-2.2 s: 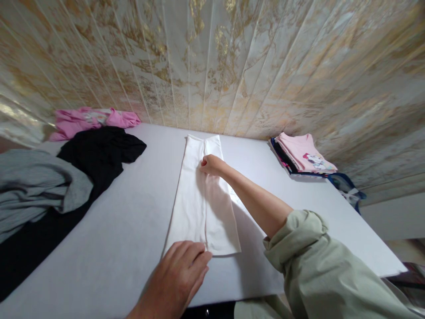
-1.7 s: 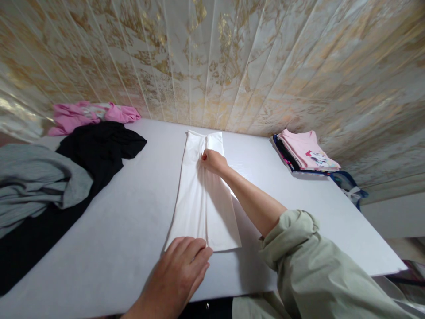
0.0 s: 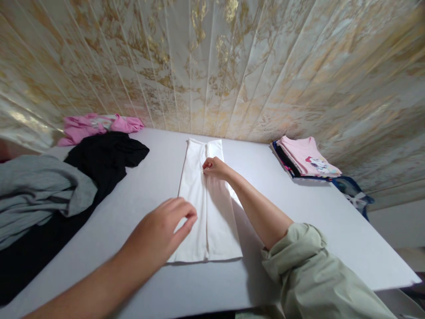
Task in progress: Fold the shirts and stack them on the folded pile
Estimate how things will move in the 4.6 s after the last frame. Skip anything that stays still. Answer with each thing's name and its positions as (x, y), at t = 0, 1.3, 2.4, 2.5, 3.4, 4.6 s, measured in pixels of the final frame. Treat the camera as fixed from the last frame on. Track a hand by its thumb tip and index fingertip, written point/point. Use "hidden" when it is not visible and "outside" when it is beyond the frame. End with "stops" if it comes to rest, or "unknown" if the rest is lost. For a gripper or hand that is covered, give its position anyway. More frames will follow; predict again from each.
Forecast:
left hand: (195, 215)/(194, 222) (201, 170)/(201, 172) (197, 166)/(197, 171) (197, 167)/(198, 171) (200, 171)/(201, 171) (201, 172)/(202, 171)

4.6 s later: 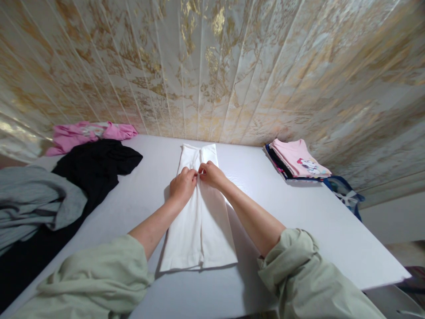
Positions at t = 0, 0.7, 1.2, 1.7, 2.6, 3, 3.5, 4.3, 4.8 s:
left hand: (195, 177)/(196, 176) (195, 178)/(197, 176) (195, 188)/(197, 187) (197, 268)/(195, 271) (192, 226)/(190, 204) (187, 212)/(190, 195) (196, 180)/(196, 168) (202, 170)/(205, 159) (203, 171)/(205, 162)
right hand: (201, 175)/(199, 174) (202, 174)/(200, 173) (200, 175)/(199, 173) (201, 175)/(199, 173) (204, 182)/(201, 173) (194, 207)/(197, 187) (193, 230)/(196, 203) (205, 223)/(200, 202) (213, 160)/(212, 153)

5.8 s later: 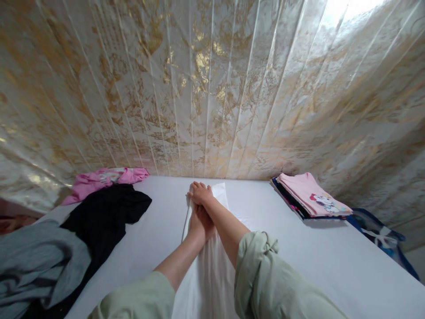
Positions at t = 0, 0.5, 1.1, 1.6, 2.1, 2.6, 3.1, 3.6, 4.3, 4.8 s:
white shirt with pink cartoon print: (206, 253) (211, 256) (209, 264) (211, 262) (214, 262) (215, 261) (214, 260) (216, 260) (215, 262) (212, 266)
left hand: (212, 214)/(216, 203) (214, 214)/(216, 202) (206, 205)/(205, 195) (202, 234)/(206, 221) outside outside outside (216, 300)/(215, 265) outside/(200, 307) (201, 249)/(206, 235)
right hand: (188, 192)/(190, 185) (219, 198)/(220, 190) (209, 201)/(212, 191) (213, 234)/(212, 216) (214, 234)/(212, 216) (204, 237)/(201, 219) (204, 237)/(202, 219) (221, 221)/(216, 210) (234, 310)/(218, 284) (211, 279)/(206, 251)

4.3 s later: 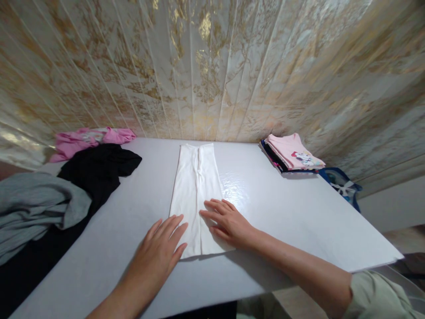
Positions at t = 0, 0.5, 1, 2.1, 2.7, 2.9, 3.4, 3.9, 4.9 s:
white shirt with pink cartoon print: (199, 200) (197, 204) (198, 202) (198, 202) (198, 197) (197, 198) (197, 224) (201, 218) (198, 190)
left hand: (183, 243)/(187, 228) (187, 192)/(192, 184) (152, 235)/(167, 224) (167, 252)/(172, 254) (174, 241)/(176, 239) (173, 246)/(175, 246) (198, 171)/(215, 197) (199, 185)/(214, 214) (189, 162)/(189, 163)
right hand: (213, 228)/(201, 214) (195, 211)/(191, 194) (240, 236)/(225, 226) (234, 244)/(227, 244) (208, 260)/(196, 234) (205, 243)/(191, 233) (217, 276)/(198, 263) (215, 228)/(218, 235) (211, 165)/(210, 163)

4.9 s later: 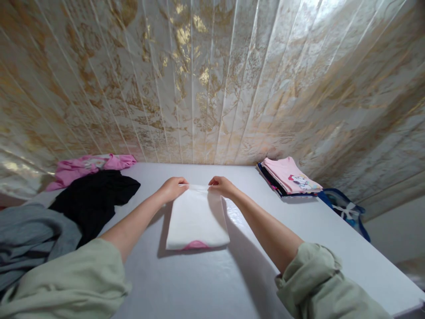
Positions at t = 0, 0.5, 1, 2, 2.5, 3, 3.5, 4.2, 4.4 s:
white shirt with pink cartoon print: (197, 218) (197, 215) (196, 209) stops
left hand: (189, 188)/(189, 190) (180, 190)/(181, 189) (180, 184)/(180, 183) (178, 181)/(178, 184) (178, 180)/(178, 182) (180, 176)/(177, 174) (197, 190)/(193, 182) (171, 226)/(167, 214) (176, 227)/(172, 212)
right hand: (210, 190)/(210, 188) (214, 190)/(212, 189) (214, 184)/(215, 183) (214, 182)/(216, 183) (216, 181)/(217, 181) (219, 178)/(221, 176) (203, 189)/(207, 181) (229, 225)/(227, 211) (222, 228)/(221, 207)

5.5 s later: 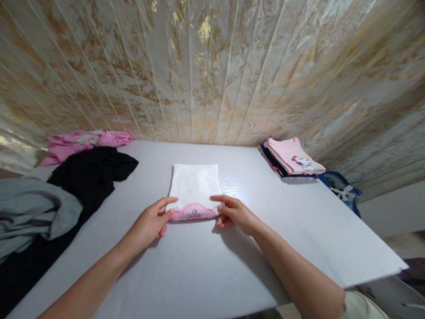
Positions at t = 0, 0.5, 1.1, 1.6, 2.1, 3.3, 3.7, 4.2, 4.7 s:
white shirt with pink cartoon print: (195, 192) (194, 193) (194, 193) (195, 193) (194, 197) (195, 197) (197, 174) (205, 178) (204, 186)
left hand: (177, 210)/(176, 201) (178, 215)/(183, 200) (197, 254)/(196, 217) (195, 236)/(192, 206) (192, 185)/(192, 174) (178, 170)/(178, 170) (184, 147)/(182, 146) (178, 197)/(188, 198) (195, 210)/(201, 205)
right hand: (217, 208)/(210, 200) (217, 211)/(209, 197) (206, 246)/(204, 212) (210, 235)/(210, 208) (196, 183)/(196, 171) (212, 173)/(211, 168) (219, 152)/(217, 149) (234, 195)/(226, 192) (215, 220)/(208, 201)

